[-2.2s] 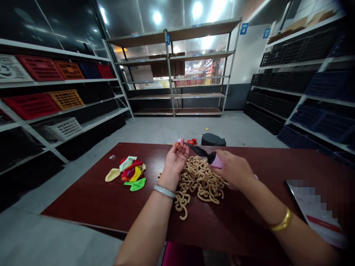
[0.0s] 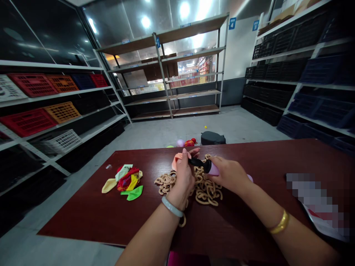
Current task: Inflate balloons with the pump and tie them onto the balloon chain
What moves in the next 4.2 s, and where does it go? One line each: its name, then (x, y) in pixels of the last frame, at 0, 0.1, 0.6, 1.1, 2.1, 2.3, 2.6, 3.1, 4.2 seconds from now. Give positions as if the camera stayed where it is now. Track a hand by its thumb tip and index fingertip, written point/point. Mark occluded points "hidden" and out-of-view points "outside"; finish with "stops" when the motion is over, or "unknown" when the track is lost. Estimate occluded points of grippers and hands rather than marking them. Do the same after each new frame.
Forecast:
pink and black hand pump: (217, 170) (217, 170) (215, 172) (213, 173) (210, 173) (211, 172) (217, 168) (222, 166) (208, 172)
peach balloon: (176, 161) (178, 162) (174, 164) (169, 164) (168, 165) (153, 160) (143, 152) (150, 156) (141, 148)
left hand: (186, 150)/(190, 158) (189, 151)/(193, 158) (185, 149)/(189, 163) (185, 148)/(180, 146) (180, 149)/(181, 147) (170, 145)/(169, 142) (162, 142)/(162, 138) (165, 142)/(162, 139) (161, 144)/(166, 158)
right hand: (208, 174)/(207, 157) (209, 174)/(207, 157) (205, 175)/(204, 159) (205, 177)/(204, 161) (201, 177)/(202, 162) (205, 175)/(206, 160) (214, 171)/(212, 157) (219, 170)/(216, 157) (203, 177)/(203, 162)

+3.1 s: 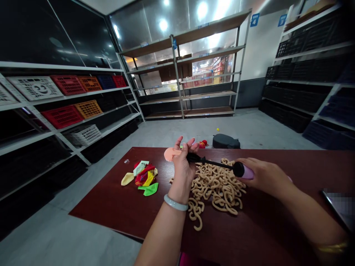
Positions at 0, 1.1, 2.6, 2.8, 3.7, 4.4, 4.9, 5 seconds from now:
pink and black hand pump: (246, 172) (229, 176) (236, 177) (233, 178) (234, 179) (237, 175) (231, 176) (230, 176)
peach balloon: (170, 154) (163, 146) (166, 154) (180, 155) (165, 152) (149, 149) (176, 154) (175, 155)
left hand: (185, 142)/(181, 138) (182, 143)/(185, 158) (186, 146)/(193, 159) (205, 152)/(210, 166) (188, 147)/(194, 161) (174, 142)/(179, 155) (199, 150)/(205, 164) (200, 151)/(207, 165)
right hand: (239, 175)/(236, 161) (221, 181)/(221, 165) (227, 180)/(229, 165) (223, 181)/(226, 167) (224, 184)/(226, 169) (227, 180)/(228, 165) (223, 179)/(225, 166) (222, 179)/(225, 168)

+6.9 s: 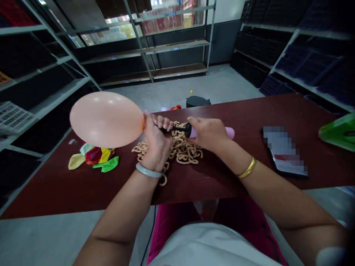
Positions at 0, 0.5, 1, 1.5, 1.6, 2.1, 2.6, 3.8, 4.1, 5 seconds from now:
peach balloon: (107, 120) (97, 115) (87, 122) (114, 118) (110, 113) (82, 121) (108, 108) (99, 119) (59, 120) (104, 121)
left hand: (144, 108)/(156, 123) (139, 105)/(150, 121) (129, 108)/(141, 122) (153, 111)/(165, 126) (147, 108)/(158, 124) (129, 108)/(142, 117) (157, 111)/(160, 103) (142, 108)/(149, 122) (119, 104)/(128, 119) (145, 111)/(151, 124)
right hand: (187, 137)/(190, 122) (187, 137)/(191, 122) (193, 133)/(196, 119) (183, 140)/(187, 127) (184, 139)/(189, 126) (192, 133)/(196, 119) (182, 138)/(187, 125) (187, 137)/(190, 121) (192, 133)/(194, 118) (187, 138)/(189, 125)

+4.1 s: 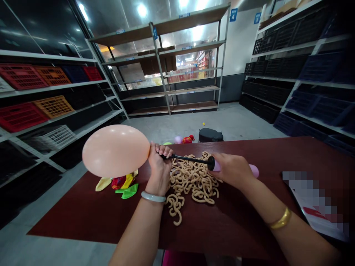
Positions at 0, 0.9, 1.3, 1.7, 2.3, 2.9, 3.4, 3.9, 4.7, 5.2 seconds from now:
pink and black hand pump: (217, 165) (212, 168) (215, 165) (209, 169) (214, 162) (208, 167) (216, 162) (210, 168) stops
peach balloon: (116, 151) (141, 152) (128, 151) (148, 152) (110, 150) (147, 145) (116, 148) (150, 147) (141, 146) (136, 140)
left hand: (154, 140)/(158, 152) (171, 146)/(174, 157) (162, 144)/(165, 155) (182, 148)/(188, 160) (155, 140)/(158, 151) (180, 145)/(185, 157) (159, 141)/(162, 151) (185, 147)/(190, 158) (174, 144)/(178, 155) (170, 142)/(175, 155)
right hand: (210, 169)/(211, 154) (205, 173)/(207, 160) (210, 169)/(210, 156) (203, 174)/(203, 162) (209, 167)/(211, 154) (202, 172)/(204, 160) (209, 168)/(211, 155) (202, 172)/(205, 161) stops

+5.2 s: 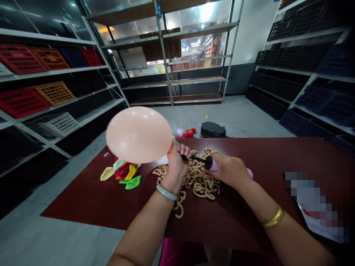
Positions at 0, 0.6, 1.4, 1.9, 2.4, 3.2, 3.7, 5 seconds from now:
pink and black hand pump: (215, 165) (214, 166) (248, 160) (257, 170) stops
peach balloon: (139, 134) (151, 137) (120, 140) (201, 127) (208, 116) (184, 111) (157, 122) (188, 122)
left hand: (174, 138)/(178, 151) (184, 141)/(188, 154) (164, 137)/(168, 145) (193, 148)/(191, 152) (204, 154)/(203, 163) (163, 136)/(165, 143) (164, 136)/(165, 139) (190, 146)/(186, 151)
right hand: (207, 168)/(210, 155) (204, 169)/(208, 154) (232, 153)/(238, 146) (194, 164)/(195, 147) (201, 149)/(199, 144) (173, 154)/(172, 154) (182, 154)/(183, 157) (172, 130)/(172, 129)

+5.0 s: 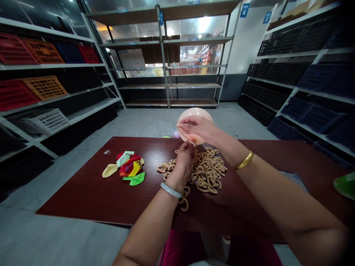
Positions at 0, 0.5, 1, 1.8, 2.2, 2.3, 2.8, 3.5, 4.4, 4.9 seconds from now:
peach balloon: (196, 120) (193, 122) (214, 113) (208, 119) (198, 128) (201, 123) (204, 116) (203, 121) (201, 124) (203, 120)
beige chain link: (189, 140) (189, 140) (197, 138) (204, 149) (207, 152) (207, 151) (208, 148) (208, 148) (208, 151) (208, 146)
left hand: (197, 143)/(192, 148) (198, 140)/(192, 144) (202, 140)/(198, 141) (204, 144)/(205, 147) (205, 148)/(206, 152) (205, 148)/(206, 153) (207, 147)/(208, 150) (208, 148)/(209, 151) (207, 150)/(207, 156) (206, 146)/(208, 150)
right hand: (183, 127)/(182, 126) (196, 146)/(195, 149) (201, 143)/(198, 144) (209, 148)/(207, 147) (208, 149)/(209, 147) (208, 149)/(209, 149) (213, 145)/(211, 145) (212, 146)/(212, 147) (211, 148)/(210, 147) (212, 144)/(212, 146)

